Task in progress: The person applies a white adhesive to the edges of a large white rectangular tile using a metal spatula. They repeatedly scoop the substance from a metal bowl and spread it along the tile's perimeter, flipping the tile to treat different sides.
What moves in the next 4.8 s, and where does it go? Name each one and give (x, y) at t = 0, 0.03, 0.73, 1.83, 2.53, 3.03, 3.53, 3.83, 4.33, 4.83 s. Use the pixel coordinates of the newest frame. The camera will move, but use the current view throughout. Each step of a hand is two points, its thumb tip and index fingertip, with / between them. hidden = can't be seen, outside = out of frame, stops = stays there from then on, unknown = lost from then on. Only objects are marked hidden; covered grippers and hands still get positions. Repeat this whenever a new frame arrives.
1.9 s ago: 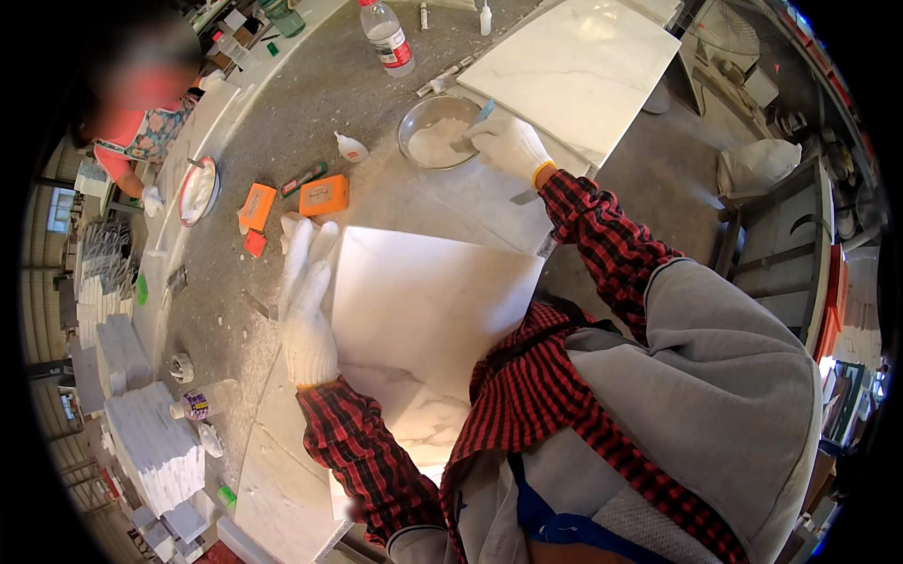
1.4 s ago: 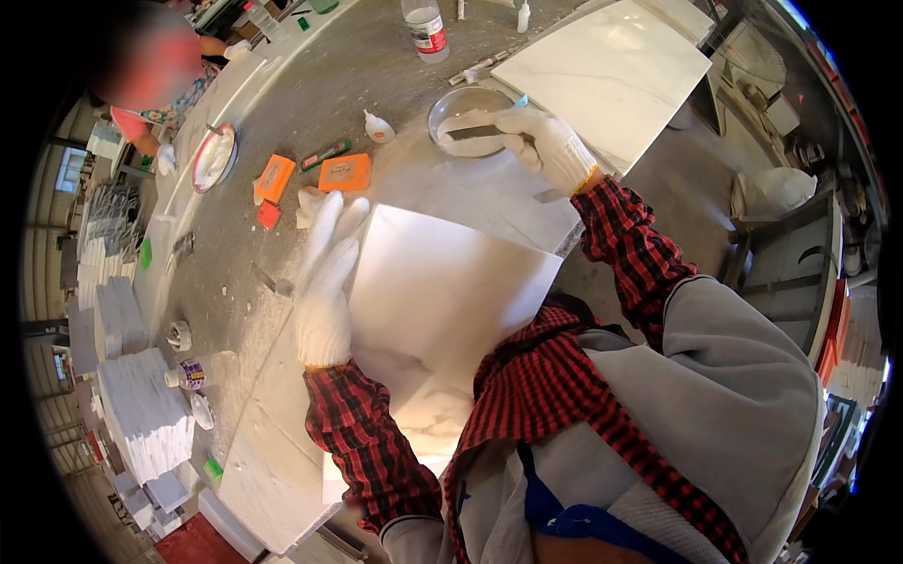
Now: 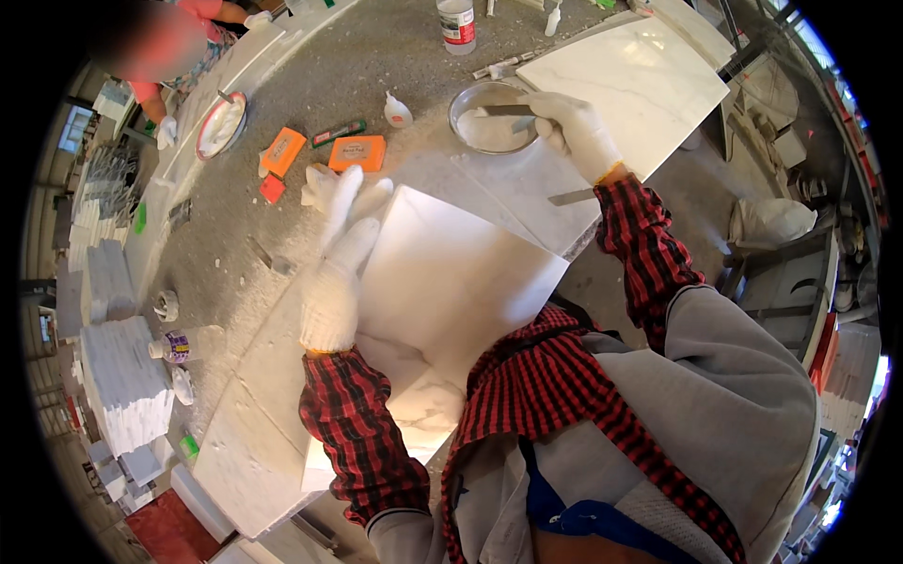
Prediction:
large white marble tile with grey veins: (426, 324) (426, 324) (426, 324) (426, 324) (426, 324) (426, 324) (407, 355) (391, 359) (373, 365) (374, 381)
flat metal spatula blade: (508, 110) (517, 113) (480, 124) (530, 162) (487, 210) (459, 254) (471, 262) (464, 278) (450, 339) (344, 302)
left hand: (368, 225)/(357, 176) (364, 222)/(352, 175) (358, 214)/(341, 182) (355, 199)/(345, 182) (376, 218)/(360, 194) (402, 286)/(381, 265) (391, 524)/(395, 527) (357, 528)/(353, 530) (293, 509)/(305, 514) (370, 459)/(370, 448)
right hand: (537, 107)/(523, 110) (544, 106)/(532, 109) (500, 111)/(489, 121) (563, 157)/(554, 166) (521, 217)/(513, 214) (493, 251)/(487, 243) (505, 248)/(494, 243) (496, 272)/(490, 266) (479, 325)/(473, 317) (352, 285)/(353, 284)

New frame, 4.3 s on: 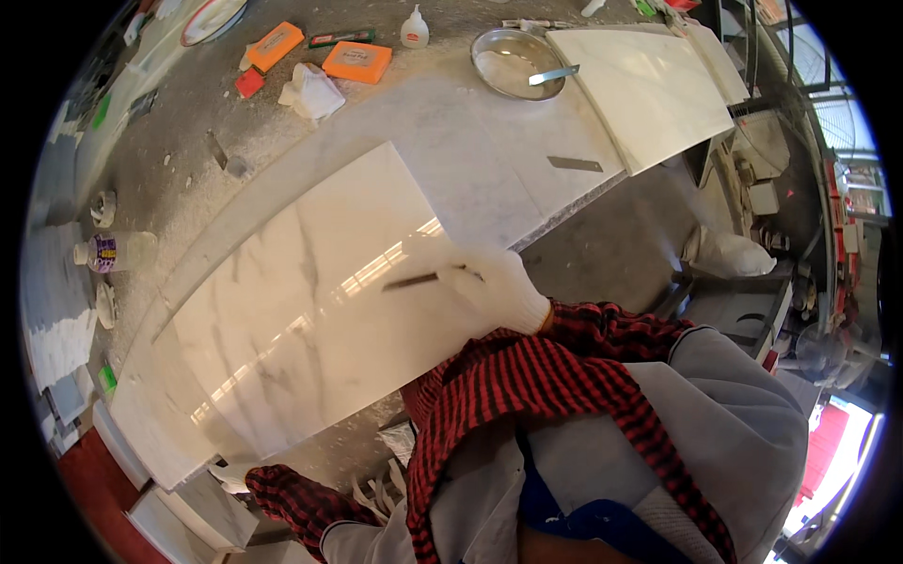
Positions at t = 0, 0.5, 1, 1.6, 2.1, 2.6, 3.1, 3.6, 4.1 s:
large white marble tile with grey veins: (313, 299) (308, 320) (295, 329) (295, 339) (306, 337) stops
flat metal spatula blade: (412, 281) (297, 219) (317, 231) (333, 208) (398, 206) (399, 208) (405, 211) (407, 220) (432, 260)
left hand: (209, 460)/(221, 466) (296, 410)/(296, 397) (288, 408)/(291, 403) (277, 416)/(271, 431) (401, 269)/(340, 248) (428, 253)/(381, 217) (428, 255)/(387, 216) (431, 251)/(391, 217) (411, 273)/(367, 268)
right hand: (448, 270)/(442, 261) (311, 201)/(311, 201) (330, 205)/(328, 203) (361, 186)/(357, 187) (416, 176)/(408, 175) (419, 182)/(409, 183) (428, 194)/(421, 192) (434, 208)/(429, 204) (469, 257)/(458, 248)

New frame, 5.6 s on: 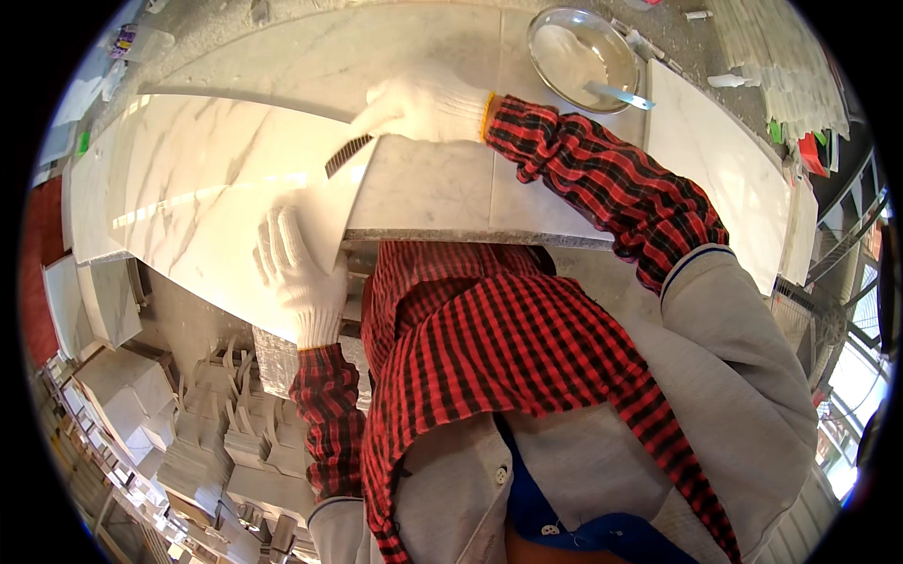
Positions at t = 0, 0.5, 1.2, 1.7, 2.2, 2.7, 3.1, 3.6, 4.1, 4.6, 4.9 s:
flat metal spatula blade: (348, 154) (345, 153) (348, 109) (352, 127) (357, 184) (432, 126) (383, 173) (380, 127) (355, 140) (340, 164) (344, 133)
left hand: (330, 250)/(288, 207) (329, 251)/(287, 206) (334, 248)/(289, 204) (337, 247)/(288, 204) (344, 247)/(286, 204) (414, 207)/(396, 147) (386, 193)/(404, 194) (399, 226)/(400, 228) (374, 214)/(367, 215) (380, 201)/(375, 212) (324, 157)/(356, 168)
right hand: (375, 131)/(354, 135) (370, 135)/(348, 138) (383, 107)/(370, 100) (381, 117)/(372, 111) (398, 177)/(379, 167) (471, 157)/(459, 137) (431, 198)/(418, 161) (418, 142)/(409, 124) (382, 146)/(351, 145) (375, 156)/(357, 150) (382, 149)/(367, 131)

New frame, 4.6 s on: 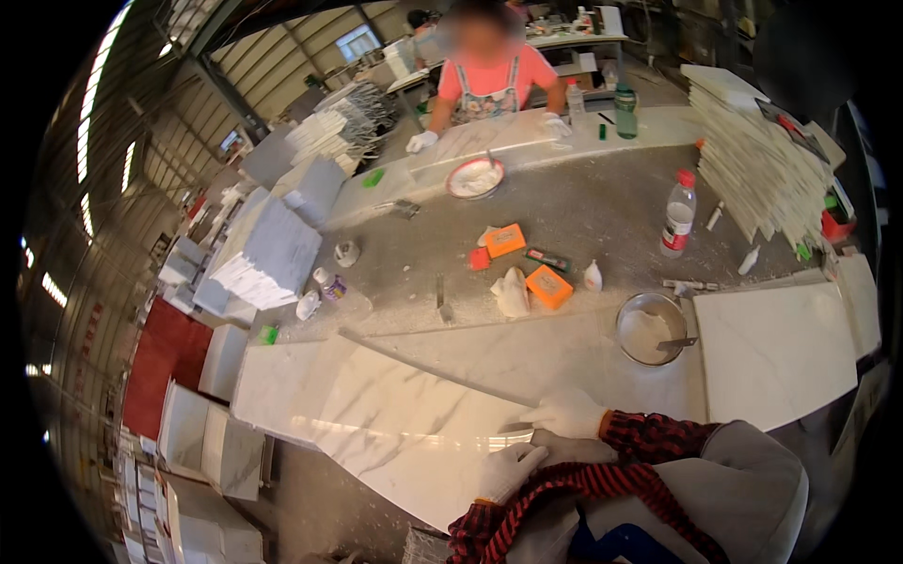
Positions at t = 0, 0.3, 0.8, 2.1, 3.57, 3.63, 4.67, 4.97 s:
flat metal spatula blade: (516, 426) (533, 395) (544, 394) hidden hidden hidden hidden hidden
left hand: (543, 449)/(538, 457) (512, 420)/(528, 428) (539, 437)/(542, 446) (466, 544)/(475, 548) outside outside outside outside
right hand: (539, 421)/(527, 417) (547, 417)/(536, 405) (564, 408)/(554, 389) (650, 325)/(644, 316) (688, 495)/(689, 489) (691, 511)/(693, 506) (574, 556)/(578, 554) (528, 549)/(527, 553)

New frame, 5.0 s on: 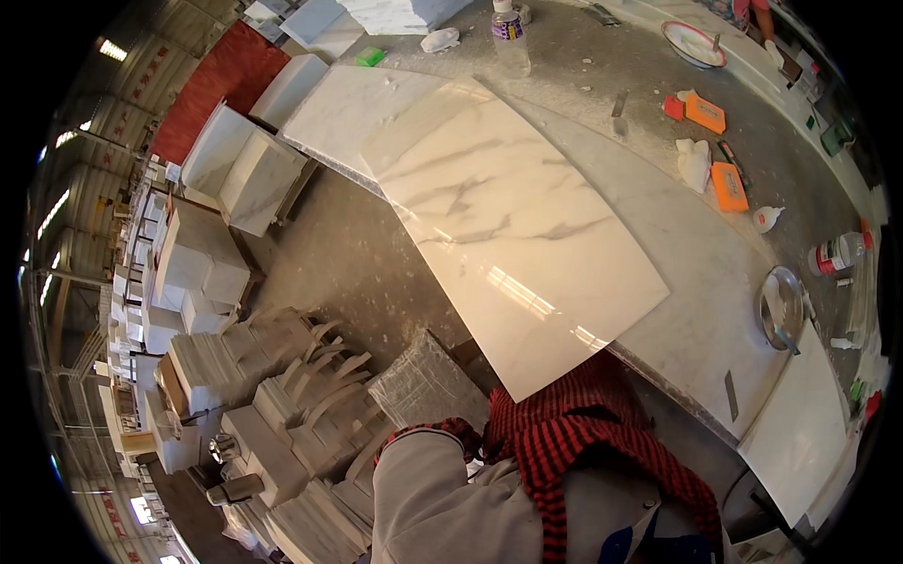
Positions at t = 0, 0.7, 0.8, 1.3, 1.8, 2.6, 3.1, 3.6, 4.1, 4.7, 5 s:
large white marble tile with grey veins: (508, 228) (508, 228) (508, 228) (508, 228) (508, 228) (508, 228) (508, 228) (509, 235) (534, 248) (580, 269) (578, 265)
left hand: (487, 430)/(480, 432) (484, 434)/(477, 437) (482, 433)/(476, 435) (485, 422)/(478, 424) (486, 429)/(478, 431) (446, 427)/(439, 429) (434, 329)/(433, 329) (433, 260)/(442, 257) (458, 276)/(463, 273) (507, 307)/(515, 304) (503, 306)/(509, 307)
right hand: (511, 415)/(509, 419) (450, 419)/(451, 425) (446, 422)/(447, 429) (450, 415)/(450, 424) (456, 420)/(451, 425) (612, 457)/(620, 444) (638, 450)/(644, 431) (661, 433)/(657, 424) (606, 392)/(600, 379) (621, 392)/(611, 381) (621, 391)/(613, 378)

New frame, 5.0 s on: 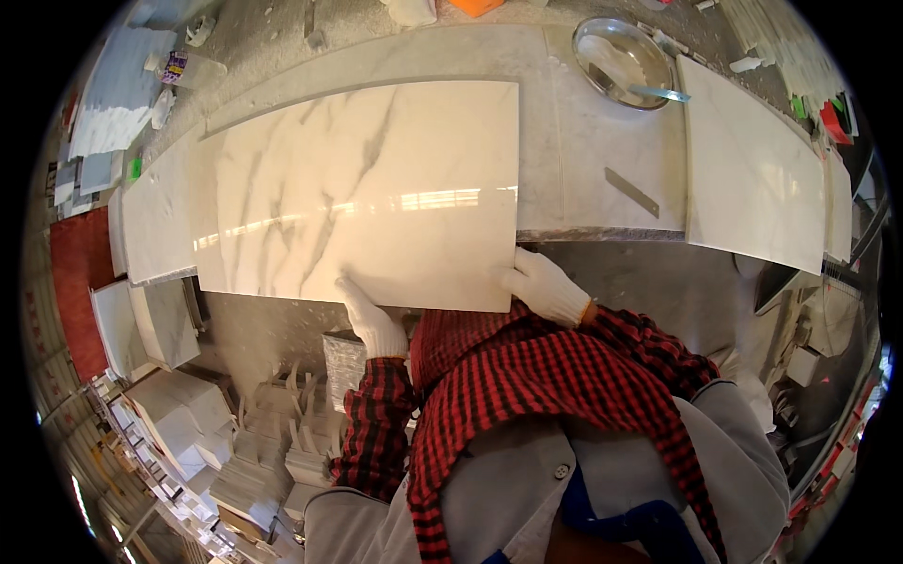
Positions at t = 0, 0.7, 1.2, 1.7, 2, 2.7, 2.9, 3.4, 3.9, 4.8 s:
large white marble tile with grey veins: (358, 195) (351, 201) (361, 215) (381, 204) (381, 200) (384, 199) (381, 193) (380, 198) (394, 205) (394, 205)
left hand: (338, 279)/(357, 267) (236, 266)/(253, 255) (256, 290)/(281, 280) (257, 284)/(283, 274) (196, 256)/(190, 262) (321, 128)/(302, 131) (297, 132)/(285, 128) (301, 138)/(288, 123) (510, 107)/(499, 68) (497, 105)/(496, 71)
right hand: (499, 270)/(489, 259) (518, 242)/(517, 244) (542, 263)/(540, 270) (516, 257)/(518, 255) (506, 253)/(515, 261) (505, 247)/(513, 263) (504, 239)/(512, 253) (608, 210)/(614, 207) (586, 82)/(599, 79) (610, 240)/(625, 215)

